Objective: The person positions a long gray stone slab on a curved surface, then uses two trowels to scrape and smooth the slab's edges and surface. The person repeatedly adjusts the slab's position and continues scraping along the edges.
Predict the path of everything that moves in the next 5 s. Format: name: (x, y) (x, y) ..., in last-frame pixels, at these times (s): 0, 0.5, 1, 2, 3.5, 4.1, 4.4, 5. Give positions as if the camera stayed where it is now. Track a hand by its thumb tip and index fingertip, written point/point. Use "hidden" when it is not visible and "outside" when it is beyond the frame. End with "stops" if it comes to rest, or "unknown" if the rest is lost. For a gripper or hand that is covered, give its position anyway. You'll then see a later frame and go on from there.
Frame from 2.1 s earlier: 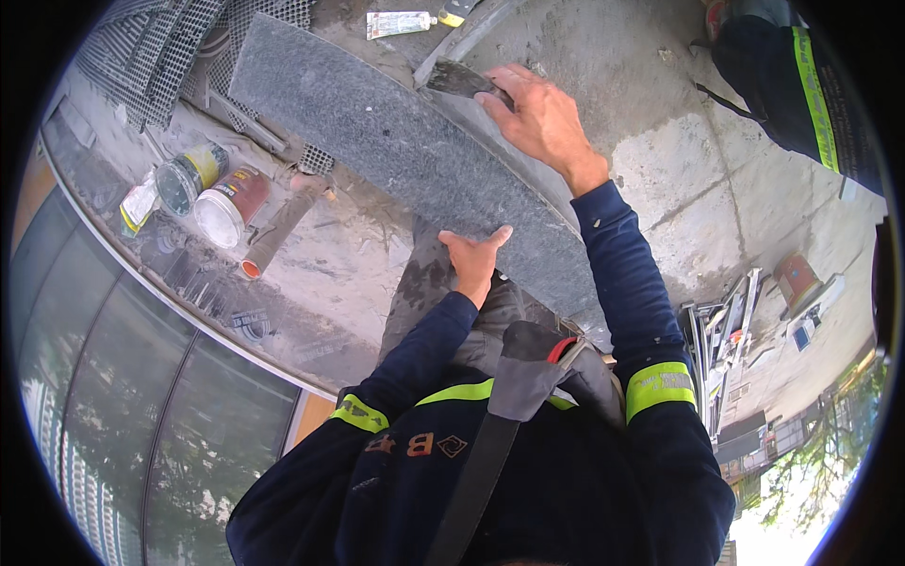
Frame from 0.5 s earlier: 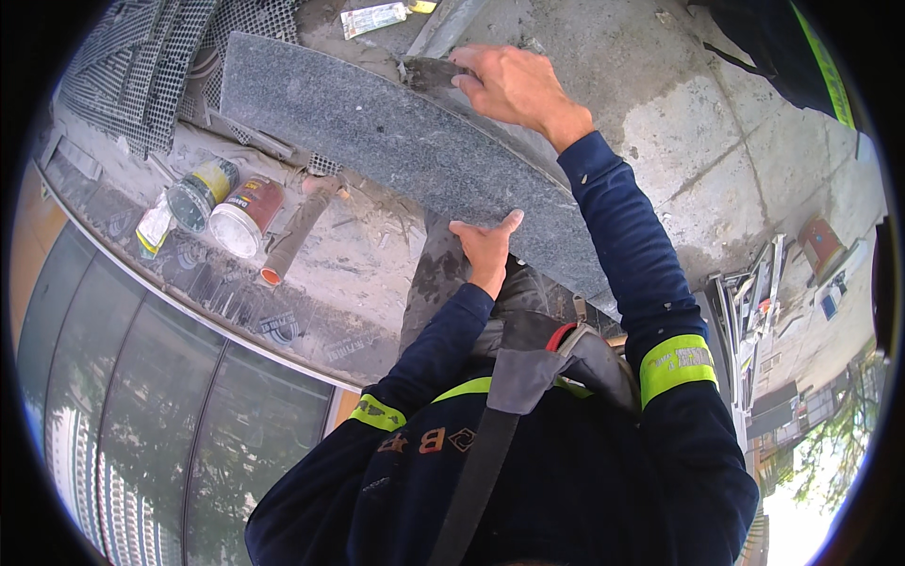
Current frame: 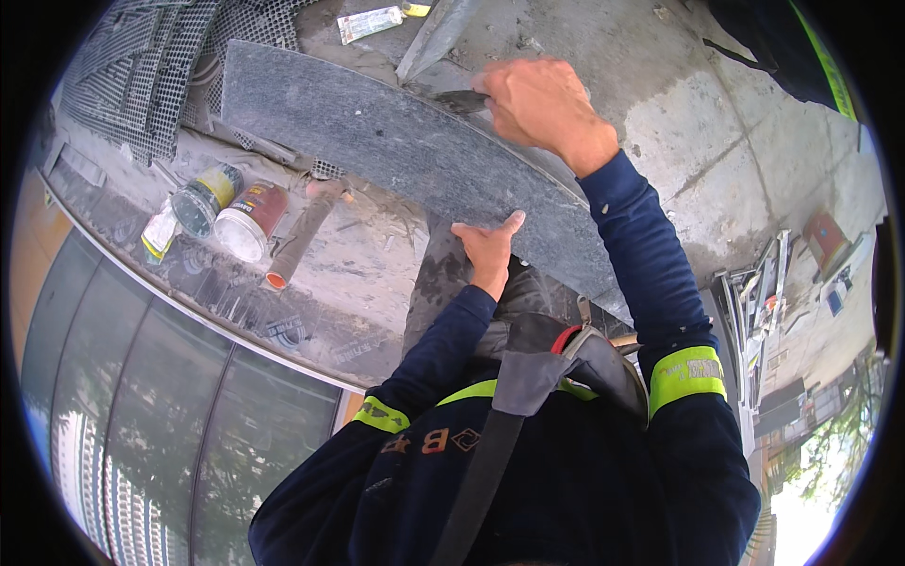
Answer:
long curved gray stone slab: (424, 156) (421, 153) (420, 152) (430, 158) (511, 184) (546, 215) (543, 207) (540, 201)
wide putty knife with wooden handle: (472, 102) (436, 77) (434, 83) (488, 86) (649, 317) stops
left hand: (522, 215)/(463, 223) (521, 217)/(460, 224) (523, 215)/(465, 222) (515, 217)/(461, 222) (491, 185)/(454, 181) (501, 197)/(458, 182) (499, 193)/(454, 183) (511, 184)/(480, 177)
right hand: (489, 97)/(480, 81) (456, 81)/(447, 64) (463, 88)/(457, 77) (460, 122)/(504, 104) (631, 306)/(647, 325) (632, 260)/(637, 278) (630, 257)/(636, 276) (631, 252)/(637, 270)

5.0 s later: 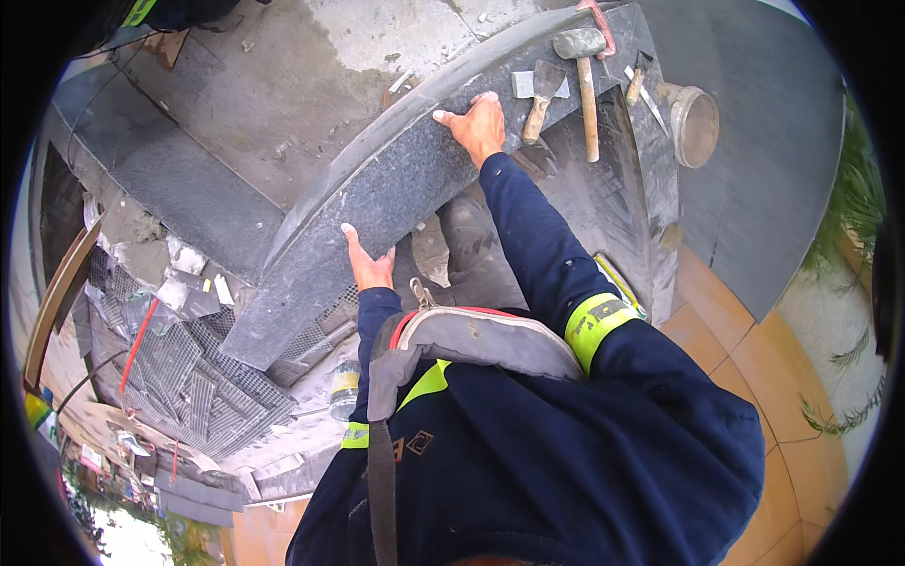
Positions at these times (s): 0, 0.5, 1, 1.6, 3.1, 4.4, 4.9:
long curved gray stone slab: (361, 207) (358, 212) (359, 215) (364, 221) (360, 204) (399, 186) (399, 187)
left hand: (343, 226)/(357, 231) (370, 213)/(378, 227) (387, 191)/(385, 225) (390, 192)/(390, 256) (356, 203)/(366, 215) (426, 106)/(395, 94) (428, 106)/(387, 86)
right hand: (438, 116)/(477, 103) (441, 116)/(478, 104) (438, 115)/(476, 102) (444, 110)/(482, 97) (491, 158)/(480, 162) (477, 168)/(471, 165) (475, 165)/(470, 165)

